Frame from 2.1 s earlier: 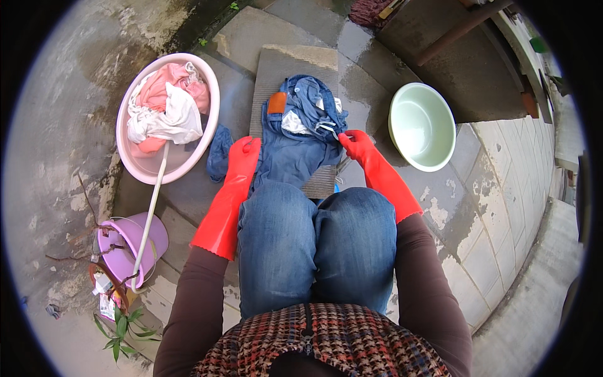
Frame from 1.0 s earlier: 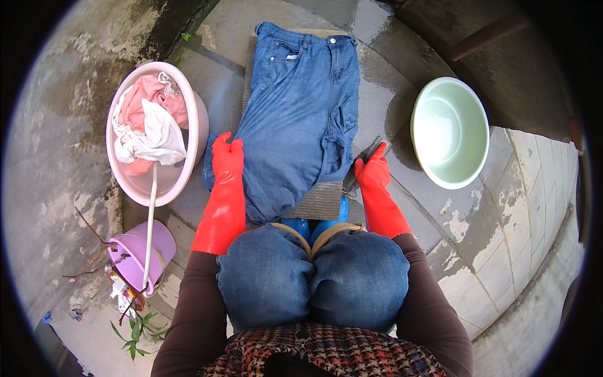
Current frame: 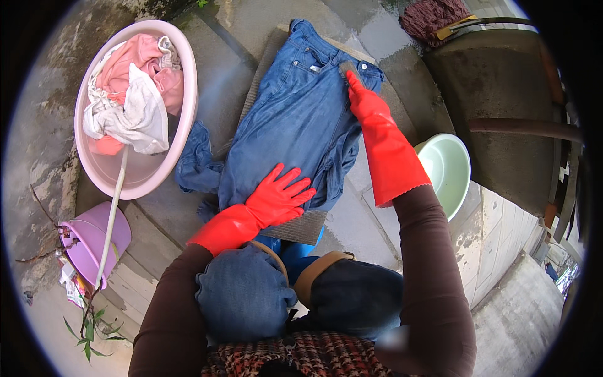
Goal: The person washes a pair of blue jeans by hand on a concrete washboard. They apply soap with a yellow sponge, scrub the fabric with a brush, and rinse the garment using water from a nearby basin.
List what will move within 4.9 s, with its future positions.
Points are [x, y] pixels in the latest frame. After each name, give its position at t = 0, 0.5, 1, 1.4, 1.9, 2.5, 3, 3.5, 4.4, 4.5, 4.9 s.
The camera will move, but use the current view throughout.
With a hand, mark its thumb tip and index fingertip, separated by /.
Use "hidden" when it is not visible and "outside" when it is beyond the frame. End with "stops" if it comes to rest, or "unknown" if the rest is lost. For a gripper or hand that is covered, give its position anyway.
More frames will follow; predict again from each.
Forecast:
blue jeans: [292, 123] [292, 123] [292, 123] [292, 123] [292, 123] [292, 123] [292, 123] [292, 123] [292, 123] [292, 123] [298, 154]
scrubbing brush: [350, 74] [350, 77] [340, 70] [303, 85] [278, 81] [279, 54] [341, 71] [285, 75] [374, 198] [383, 206] hidden
left hand: [300, 212]/[313, 191] [301, 210]/[314, 190] [259, 181]/[246, 156] [259, 180]/[246, 156] [260, 180]/[237, 152] [260, 179]/[239, 152] [258, 177]/[239, 152] [251, 175]/[235, 152] [242, 168]/[213, 143] [242, 182]/[215, 152] [229, 219]/[222, 205]
right hand: [348, 95]/[346, 80] [349, 98]/[349, 81] [338, 87]/[340, 71] [313, 107]/[307, 87] [290, 102]/[282, 84] [288, 67]/[285, 50] [339, 85]/[344, 68] [293, 94]/[289, 73] [360, 216]/[373, 197] [370, 221]/[385, 205] [361, 220]/[378, 196]

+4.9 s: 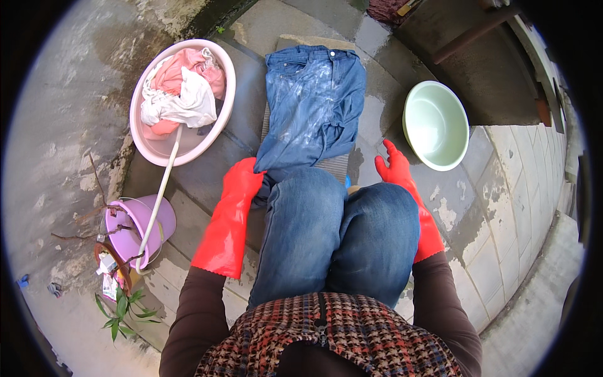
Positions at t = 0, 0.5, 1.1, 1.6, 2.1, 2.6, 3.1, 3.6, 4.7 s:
blue jeans: [311, 108] [320, 87] [318, 123] [321, 113] [317, 147] [316, 159] [318, 155] [316, 152] [317, 146]
left hand: [266, 173]/[260, 165] [322, 98]/[323, 72] [323, 201]/[314, 193] [298, 130]/[291, 126] [298, 96]/[290, 96] [309, 101]/[301, 107] [302, 95]/[296, 93] [300, 93]/[295, 91] [308, 96]/[303, 92]
right hand: [377, 160]/[385, 139] [318, 72]/[319, 57] [363, 106]/[354, 91] [341, 84]/[367, 70] [312, 94]/[314, 83] [315, 102]/[320, 97] [312, 97]/[316, 93] [314, 101]/[318, 98] [317, 97]/[322, 85]

